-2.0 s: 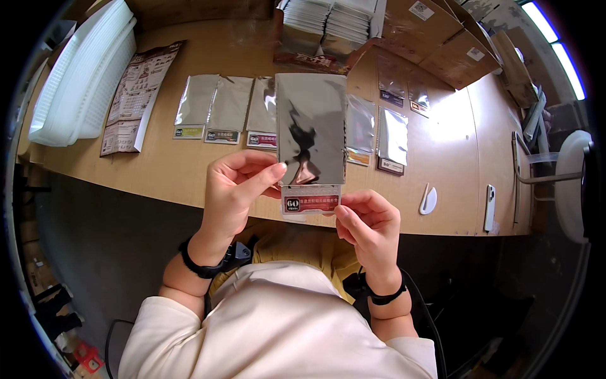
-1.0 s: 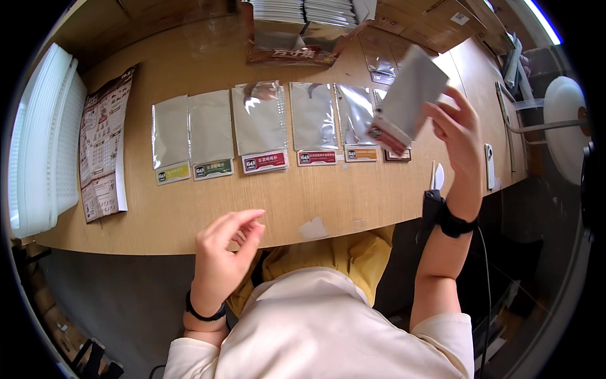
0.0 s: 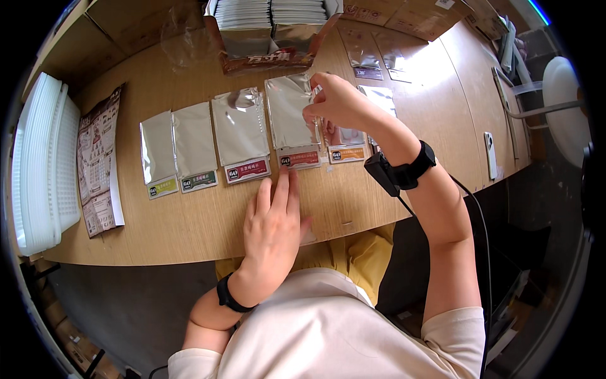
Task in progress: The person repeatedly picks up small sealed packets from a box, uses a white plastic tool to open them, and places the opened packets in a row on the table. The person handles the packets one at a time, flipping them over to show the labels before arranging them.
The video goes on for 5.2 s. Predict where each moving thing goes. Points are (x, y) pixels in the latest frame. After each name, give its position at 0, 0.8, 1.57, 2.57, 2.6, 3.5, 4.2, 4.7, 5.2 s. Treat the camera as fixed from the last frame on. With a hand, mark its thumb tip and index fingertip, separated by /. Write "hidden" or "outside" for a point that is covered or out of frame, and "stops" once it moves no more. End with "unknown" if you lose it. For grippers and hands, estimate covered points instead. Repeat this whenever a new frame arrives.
silver packet with red label: (294, 121) (308, 122) stops
silver packet with brown 80 label: hidden hidden (329, 163) (362, 211) (361, 212) (384, 215) (382, 233) (300, 173) (309, 190)
white plastic letter opener: (434, 171) (434, 171) (434, 171) (437, 164) (439, 171) (431, 222) (395, 263) (419, 217) (380, 244)
left hand: (301, 219)/(292, 176) (305, 215)/(294, 170) (244, 195)/(299, 185) (344, 199)/(352, 185) (342, 201)/(350, 186) (361, 237)/(385, 240) (334, 192)/(350, 197) (305, 197)/(309, 174) (325, 211)/(322, 180)
right hand: (311, 112)/(316, 96) (298, 46)/(306, 33) (391, 203)/(391, 195) (438, 171)/(443, 160) (442, 179)/(446, 166) (440, 221)/(435, 214) (412, 249)/(414, 253) (418, 229)/(426, 218) (389, 251)/(390, 222)

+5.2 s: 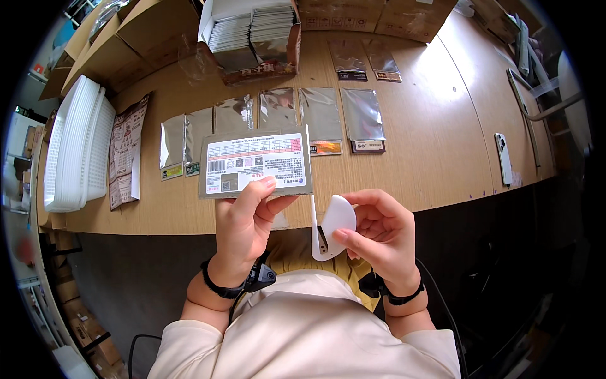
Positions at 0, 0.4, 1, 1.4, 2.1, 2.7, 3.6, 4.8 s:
silver packet with brown 80 label: (255, 164) (258, 165) (288, 184) (278, 185) (294, 189) (289, 188) (290, 178) (301, 186)
white plastic letter opener: (333, 226) (336, 224) (431, 169) stops
left hand: (265, 181)/(270, 158) (275, 190)/(273, 165) (282, 199)/(291, 177) (294, 207)/(287, 178) (269, 184)/(275, 172) (260, 192)/(257, 174) (269, 188)/(257, 147) (282, 195)/(271, 156)
right hand: (338, 232)/(341, 202) (341, 226)/(344, 198) (435, 168)/(440, 161) (369, 191)/(373, 173) (342, 203)/(344, 193) (342, 211)/(346, 209) (335, 239)/(338, 238) (344, 208)/(342, 205)

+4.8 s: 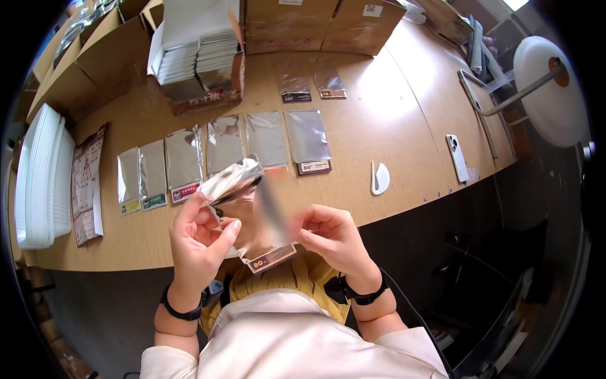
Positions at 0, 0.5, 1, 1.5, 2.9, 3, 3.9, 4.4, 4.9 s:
silver packet with brown 80 label: (251, 213) (397, 56) (327, 80) stops
silver packet with orange 60 label: hidden hidden hidden hidden (200, 91) (212, 134) (247, 192) (224, 201) (212, 202)
white plastic letter opener: (380, 178) (380, 178) (380, 178) (380, 178) (380, 178) (380, 178) (381, 176) (294, 250) (280, 257)
left hand: (232, 225)/(217, 189) (214, 196)/(200, 162) (179, 187)/(171, 169) (178, 185)/(170, 168) (168, 190)/(183, 178) (194, 188)/(211, 177) (237, 207)/(237, 194) (214, 208)/(219, 192) (210, 212)/(211, 194)
right hand: (292, 232)/(290, 229) (406, 91)/(405, 90) (341, 86)/(344, 87) (343, 92)/(348, 94) (228, 109)/(222, 99) (255, 179)/(242, 167) (377, 178)/(390, 165) (312, 248)/(314, 221) (295, 257)/(296, 233)

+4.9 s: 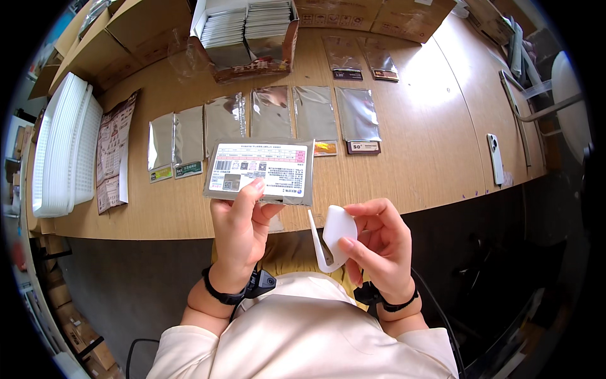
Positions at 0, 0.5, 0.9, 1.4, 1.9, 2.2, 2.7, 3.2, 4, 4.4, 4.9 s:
silver packet with orange 60 label: (259, 171) (258, 171) (290, 197) (290, 179) (307, 188) (296, 179) (293, 180) (282, 174) (283, 190) (271, 192) (289, 178)
white plastic letter opener: (334, 238) (333, 231) (417, 160) (408, 172) stops
left hand: (257, 183)/(258, 164) (259, 187)/(258, 166) (282, 211)/(283, 186) (282, 195)/(285, 177) (292, 194)/(302, 181) (286, 193)/(292, 174) (285, 201)/(286, 177) (265, 184)/(263, 164) (229, 168)/(263, 137) (268, 184)/(285, 152) (239, 171)/(250, 146)
right hand: (345, 239)/(348, 213) (345, 234)/(348, 208) (421, 168)/(430, 157) (382, 186)/(388, 171) (348, 215)/(344, 203) (340, 209)/(342, 200) (336, 207)/(337, 209) (340, 216)/(335, 213) (335, 239)/(333, 233) (343, 229)/(344, 223) (337, 228)/(333, 232)

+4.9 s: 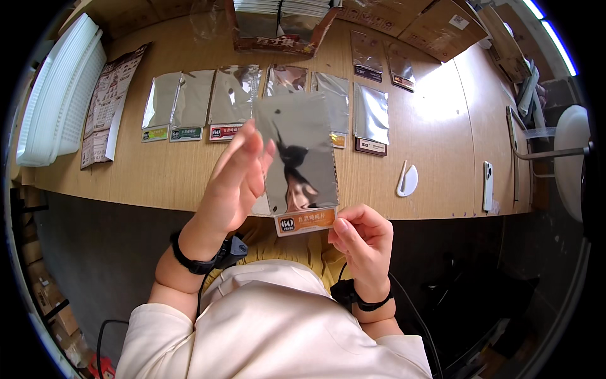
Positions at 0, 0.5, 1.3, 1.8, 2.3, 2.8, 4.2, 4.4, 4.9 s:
silver packet with orange 60 label: (298, 162) (310, 150) (278, 158) (131, 113) (126, 107) (122, 110) (127, 101) (131, 85) (156, 77)
left hand: (254, 142)/(266, 120) (281, 174)/(278, 165) (246, 188)/(244, 178) (115, 138)/(114, 131) (110, 129)/(109, 124) (105, 126)/(105, 122) (107, 118)/(109, 115) (110, 110)/(111, 106) (129, 103)/(131, 97)
right hand: (339, 223)/(334, 225) (339, 212)/(334, 209) (307, 200)/(307, 198) (294, 199)/(293, 197) (285, 199)/(285, 199) (279, 206)/(280, 202) (356, 188)/(363, 174) (379, 149)/(396, 133) (356, 121)/(377, 98)

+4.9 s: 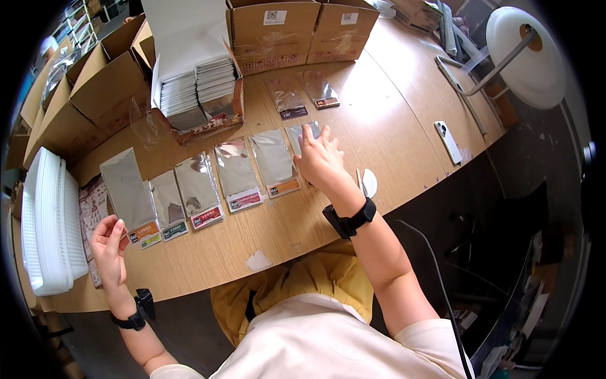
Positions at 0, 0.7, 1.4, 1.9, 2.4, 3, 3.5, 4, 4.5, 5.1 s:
silver packet with red label: (238, 174) (238, 174) (238, 174) (238, 174) (238, 174) (244, 173) (244, 174) (243, 176) (250, 176) (278, 170)
silver packet with orange 60 label: (129, 194) (170, 198) (179, 191) (166, 194) (142, 212) (147, 208) (149, 207) (142, 215) (141, 217) (140, 212)
white plastic letter opener: (367, 183) (371, 184) (374, 185) (402, 180) (401, 179) (401, 179) (401, 179) hidden hidden hidden
stack of silver packets with brown 50 labels: (306, 145) (339, 140) (346, 138) stops
silver packet with shiny orange label: (275, 163) (275, 163) (275, 163) (275, 163) (269, 162) (284, 157) (299, 150) (270, 144) stops
left hand: (118, 223)/(116, 218) (152, 224)/(151, 217) (161, 222)/(159, 214) (152, 227)/(150, 220) (136, 246)/(133, 236) (139, 243)/(136, 234) (141, 243)/(137, 234) (139, 252)/(135, 242) (137, 253)/(134, 243) (136, 248)/(134, 238)
right hand: (301, 158)/(310, 129) (339, 147)/(345, 114) (370, 191)/(380, 173) (402, 167)/(407, 154) (291, 188)/(264, 173) (307, 187)/(283, 167) (318, 171)/(289, 157) (245, 171)/(225, 183) (254, 181)/(232, 180) (281, 172)/(259, 173)

